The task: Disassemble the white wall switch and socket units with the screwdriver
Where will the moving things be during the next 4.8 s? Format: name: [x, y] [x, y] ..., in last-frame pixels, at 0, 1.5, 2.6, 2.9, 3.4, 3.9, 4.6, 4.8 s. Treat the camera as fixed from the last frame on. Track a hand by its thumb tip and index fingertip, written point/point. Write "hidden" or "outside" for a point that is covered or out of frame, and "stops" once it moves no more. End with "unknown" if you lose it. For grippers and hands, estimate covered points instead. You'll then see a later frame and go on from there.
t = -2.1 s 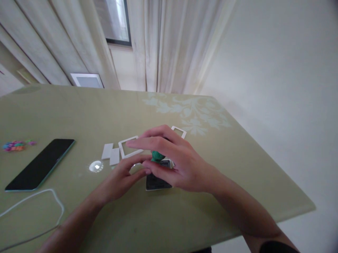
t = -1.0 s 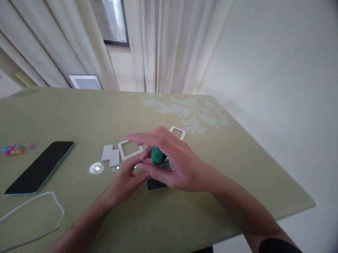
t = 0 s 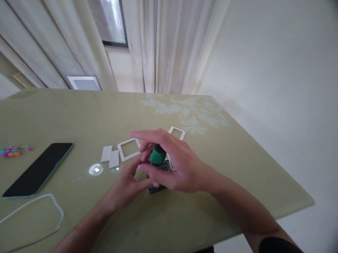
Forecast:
green-handled screwdriver: [157, 157] [166, 146] [211, 128] [194, 131] [191, 132] [191, 132] [189, 132] [188, 133]
black switch module: [160, 177] [160, 177] [128, 146] [128, 151] [123, 148] [125, 146] [119, 147] [116, 149]
left hand: [158, 174]/[158, 157] [160, 189]/[158, 160] [119, 140]/[129, 142] [115, 145]/[124, 143] [122, 146]/[125, 143] [120, 148]/[125, 142] [120, 142]/[120, 141] [124, 143]/[120, 142]
right hand: [143, 166]/[128, 137] [156, 151]/[146, 123] [206, 116]/[222, 89] [189, 123]/[197, 94] [184, 126]/[190, 98] [184, 126]/[191, 98] [181, 127]/[187, 99] [179, 128]/[185, 100]

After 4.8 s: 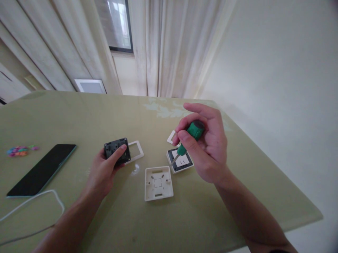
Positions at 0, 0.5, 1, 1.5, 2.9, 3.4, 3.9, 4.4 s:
green-handled screwdriver: [189, 140] [185, 142] [187, 143] [186, 143] [183, 144] [186, 146] [229, 143] [293, 142]
black switch module: [117, 153] [112, 149] [113, 148] [113, 148] [109, 146] [101, 140] [116, 137] [121, 135]
left hand: [126, 147]/[121, 145] [126, 147]/[114, 146] [125, 148]/[108, 143] [125, 148]/[111, 145] [118, 143]/[100, 133] [103, 141]/[100, 138] [128, 162]/[118, 139] [128, 149]/[129, 146]
right hand: [180, 135]/[186, 109] [178, 137]/[182, 111] [179, 139]/[181, 112] [178, 140]/[180, 114] [176, 141]/[175, 116] [178, 141]/[178, 117] [221, 130]/[243, 98] [294, 112]/outside

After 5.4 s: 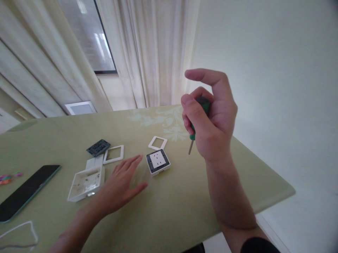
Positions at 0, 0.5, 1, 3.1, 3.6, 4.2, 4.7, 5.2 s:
green-handled screwdriver: [196, 122] [164, 141] [145, 149] hidden hidden hidden hidden hidden
white socket unit with dark rim: [158, 162] [149, 175] [142, 174] hidden [144, 195] [150, 189] [152, 194] [141, 182]
left hand: [143, 181]/[143, 156] [150, 186]/[151, 164] [144, 184]/[144, 163] unknown
right hand: [182, 95]/[188, 78] [156, 112]/[162, 135] [139, 130]/[149, 148] [121, 154]/[132, 179] unknown

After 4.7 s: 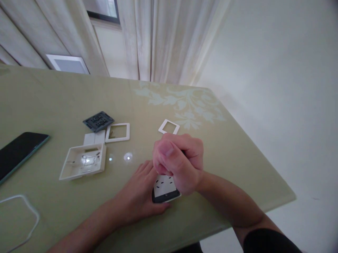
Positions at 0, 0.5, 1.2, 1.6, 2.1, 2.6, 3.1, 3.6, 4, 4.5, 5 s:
green-handled screwdriver: hidden hidden [169, 147] [172, 149] [173, 152] [177, 148] [168, 144] [168, 145] [168, 146] [171, 145] [185, 139]
white socket unit with dark rim: [165, 186] [154, 172] [152, 168] [152, 169] [155, 171] [156, 173] [156, 174] [155, 173] [155, 173] [153, 173] [152, 169]
left hand: [169, 202]/[172, 170] [139, 159]/[148, 152] [157, 181]/[158, 152] [157, 183]/[159, 153] [163, 163]/[164, 168] [169, 163]/[166, 162] [167, 159]/[164, 160] [166, 160]/[163, 157] [166, 157]/[164, 157] [163, 156]/[156, 155] [160, 163]/[160, 163]
right hand: [155, 154]/[170, 174] [160, 145]/[170, 170] [169, 148]/[155, 138] [168, 154]/[154, 144] [178, 152]/[149, 143] [165, 146]/[158, 132] [157, 151]/[158, 132] [160, 149]/[159, 133] [156, 150]/[157, 131] [162, 145]/[157, 130] [174, 136]/[171, 118]

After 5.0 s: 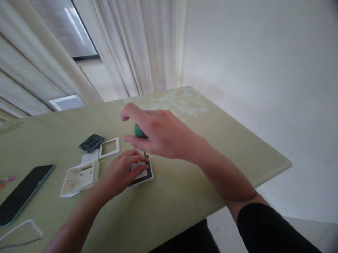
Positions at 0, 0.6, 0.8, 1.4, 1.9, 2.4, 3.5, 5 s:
green-handled screwdriver: [141, 135] [155, 118] [153, 120] [149, 124] [151, 131] [142, 132] [135, 140] [129, 146]
white socket unit with dark rim: [140, 171] [143, 169] [143, 170] [141, 172] [139, 170] [131, 170] [134, 172] [135, 171]
white square cover frame: [153, 133] [153, 133] [153, 133] [152, 138] [155, 146] [152, 148] stops
left hand: [146, 164]/[147, 164] [145, 164]/[143, 168] [144, 164]/[142, 166] [138, 168]/[139, 173] [134, 168]/[137, 175] [138, 163]/[140, 159] [138, 179]/[142, 163] [140, 178]/[144, 165]
right hand: [128, 135]/[123, 122] [145, 115]/[142, 103] [146, 117]/[143, 109] [143, 125]/[142, 116] [143, 127]/[140, 120] [136, 129]/[129, 122] [129, 138]/[123, 128] [129, 146]/[113, 142]

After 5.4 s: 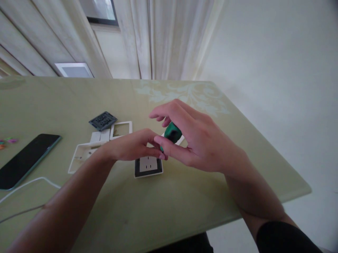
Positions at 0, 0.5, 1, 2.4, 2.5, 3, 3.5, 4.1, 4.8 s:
green-handled screwdriver: [170, 138] [170, 136] [170, 137] [171, 136] [171, 136] [172, 136] [172, 136] [180, 134] [179, 135]
left hand: [166, 156]/[163, 159] [165, 154]/[164, 156] [165, 153]/[165, 156] [155, 158]/[155, 157] [154, 159]/[155, 158] [156, 156]/[155, 158] [157, 156]/[156, 158] stops
right hand: [159, 136]/[151, 122] [156, 136]/[151, 118] [159, 134]/[151, 118] [162, 129]/[155, 110] [161, 130]/[154, 110] [161, 130]/[154, 110] [162, 129]/[154, 110] [176, 122]/[160, 105] [174, 124]/[160, 106]

